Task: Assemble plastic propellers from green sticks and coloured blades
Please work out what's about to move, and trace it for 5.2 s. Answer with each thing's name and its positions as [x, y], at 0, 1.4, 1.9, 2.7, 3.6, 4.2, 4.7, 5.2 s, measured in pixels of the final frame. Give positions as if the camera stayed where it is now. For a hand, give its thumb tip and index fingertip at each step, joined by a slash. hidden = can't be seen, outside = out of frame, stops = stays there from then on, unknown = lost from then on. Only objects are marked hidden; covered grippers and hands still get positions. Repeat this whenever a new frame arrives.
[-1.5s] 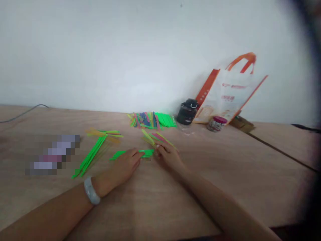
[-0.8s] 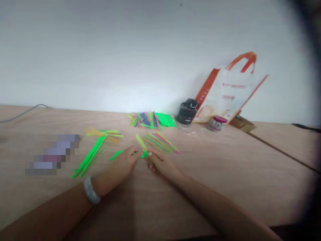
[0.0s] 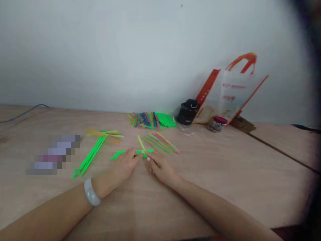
yellow propeller blade: [144, 149] [102, 130] stops
orange propeller blade: hidden hidden [153, 144] [149, 148] [143, 149] [142, 148] [145, 151] [138, 146]
left hand: [133, 159]/[142, 156] [108, 138]/[108, 138] [140, 163]/[140, 162] [139, 158]/[142, 156] [140, 160]/[145, 154] [140, 158]/[144, 156] [137, 158]/[143, 154] [130, 154]/[137, 152]
right hand: [148, 158]/[141, 156] [162, 143]/[159, 142] [157, 148]/[156, 150] [154, 150]/[149, 149] [152, 156]/[146, 153] [150, 157]/[143, 155] [149, 158]/[141, 155] [147, 157]/[142, 150]

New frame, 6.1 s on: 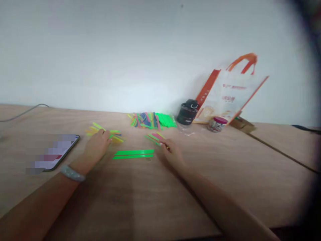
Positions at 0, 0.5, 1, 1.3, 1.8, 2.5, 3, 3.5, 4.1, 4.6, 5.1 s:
green propeller blade: hidden hidden hidden [154, 141] [153, 143] [146, 146] [146, 148] [147, 148] [142, 143] [112, 132] [112, 132]
left hand: [111, 138]/[109, 136] [108, 137]/[106, 135] [114, 138]/[111, 137] [136, 157]/[137, 153] [144, 165]/[144, 161] [140, 157]/[147, 152] [138, 158]/[144, 154] [136, 159]/[145, 155] [133, 155]/[140, 150] [107, 137]/[107, 138] [122, 143]/[122, 141]
right hand: [161, 144]/[158, 141] [161, 143]/[158, 142] [163, 143]/[160, 142] [160, 146]/[158, 143] [159, 147]/[157, 145] [151, 149]/[149, 154] [149, 153]/[145, 155] [150, 156]/[144, 156] [149, 155]/[144, 148] [151, 152]/[147, 150] [164, 143]/[161, 141]

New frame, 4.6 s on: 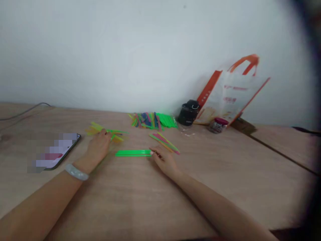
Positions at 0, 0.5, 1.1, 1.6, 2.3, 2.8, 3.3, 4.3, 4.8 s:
orange propeller blade: [161, 143] [161, 143] [158, 141] [153, 146] [148, 147] [148, 148] [150, 151] stops
green plastic stick: [134, 156] [134, 156] [145, 162] [147, 164] [147, 154] stops
left hand: [108, 137]/[109, 138] [124, 143]/[124, 141] [144, 165]/[145, 160] [145, 165]/[145, 165] [141, 156]/[148, 151] [138, 157]/[145, 153] [137, 158]/[146, 153] [140, 156]/[148, 153] [142, 155]/[147, 152]
right hand: [153, 152]/[148, 150] [166, 143]/[162, 141] [162, 146]/[162, 147] [159, 147]/[157, 148] [154, 154]/[147, 151] [152, 155]/[145, 152] [151, 157]/[144, 153] [151, 157]/[144, 151] [152, 155]/[145, 149]

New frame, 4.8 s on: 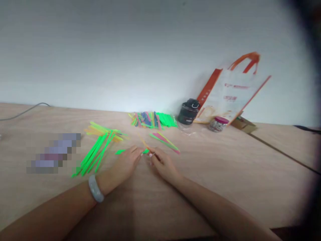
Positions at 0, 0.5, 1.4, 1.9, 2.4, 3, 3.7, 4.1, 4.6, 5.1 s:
orange propeller blade: [149, 149] [148, 150] [147, 149] [115, 133] [116, 135] [122, 139] [118, 136] stops
green plastic stick: [144, 153] [143, 153] [144, 153] [127, 147] [110, 141] [114, 140] [100, 160] [108, 154] stops
bunch of assembled propellers: [95, 147] [95, 147] [95, 147] hidden hidden [96, 135] [91, 136] [92, 147] stops
left hand: [141, 154]/[147, 151] [140, 154]/[146, 151] [141, 154]/[145, 153] [111, 133]/[109, 133] [113, 135]/[110, 135] [117, 143]/[113, 139] [113, 139]/[109, 136] [114, 140]/[110, 136] [144, 162]/[145, 155] [148, 160]/[147, 159]
right hand: [151, 155]/[144, 148] [150, 156]/[143, 150] [149, 156]/[142, 149] [151, 153]/[146, 145] [160, 145]/[156, 141] [165, 142]/[161, 138] [165, 142]/[161, 139] [165, 144]/[164, 143] [164, 144]/[165, 144] [164, 144]/[162, 145]

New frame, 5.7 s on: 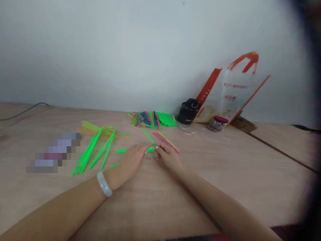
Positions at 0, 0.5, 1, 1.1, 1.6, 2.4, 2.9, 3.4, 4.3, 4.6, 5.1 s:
green propeller blade: [152, 141] [149, 144] [149, 146] [149, 146] [148, 147] [116, 131] stops
green plastic stick: [131, 159] [131, 159] [127, 161] [127, 161] [127, 162] hidden hidden [110, 148] stops
pink propeller blade: hidden [165, 142] [165, 142] [165, 142] [165, 142] [165, 142] [165, 142] [160, 139] [157, 140] [157, 143] [148, 145]
left hand: [144, 153]/[148, 150] [143, 154]/[148, 151] [140, 155]/[146, 152] [140, 155]/[146, 152] [139, 155]/[146, 153] [111, 134]/[111, 132] [126, 141]/[126, 138] [141, 156]/[142, 154] [142, 155]/[143, 154] [141, 154]/[147, 150] [142, 154]/[146, 152]
right hand: [156, 147]/[152, 148] [152, 150]/[147, 150] [151, 153]/[145, 154] [151, 153]/[145, 155] [150, 155]/[143, 152] [158, 145]/[154, 141] [166, 142]/[164, 141] [165, 144]/[163, 143] [163, 144]/[161, 144] [157, 145]/[155, 145] [152, 149]/[148, 151]

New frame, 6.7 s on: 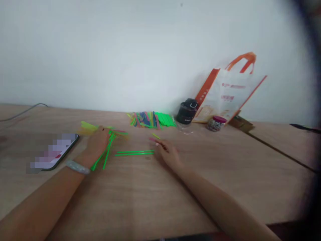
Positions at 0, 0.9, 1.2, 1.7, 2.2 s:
pink propeller blade: [155, 141] [155, 141] [158, 141] [150, 144] [146, 147]
green plastic stick: [134, 155] [143, 156] [144, 156] [138, 154] [128, 160]
left hand: [109, 134]/[108, 134] [142, 159]/[141, 158] [143, 157]/[143, 157] [142, 156]/[149, 151] [140, 155]/[144, 156]
right hand: [158, 144]/[153, 140] [164, 144]/[164, 146] [163, 144]/[162, 146] [154, 147]/[151, 151] [149, 152]/[144, 152]

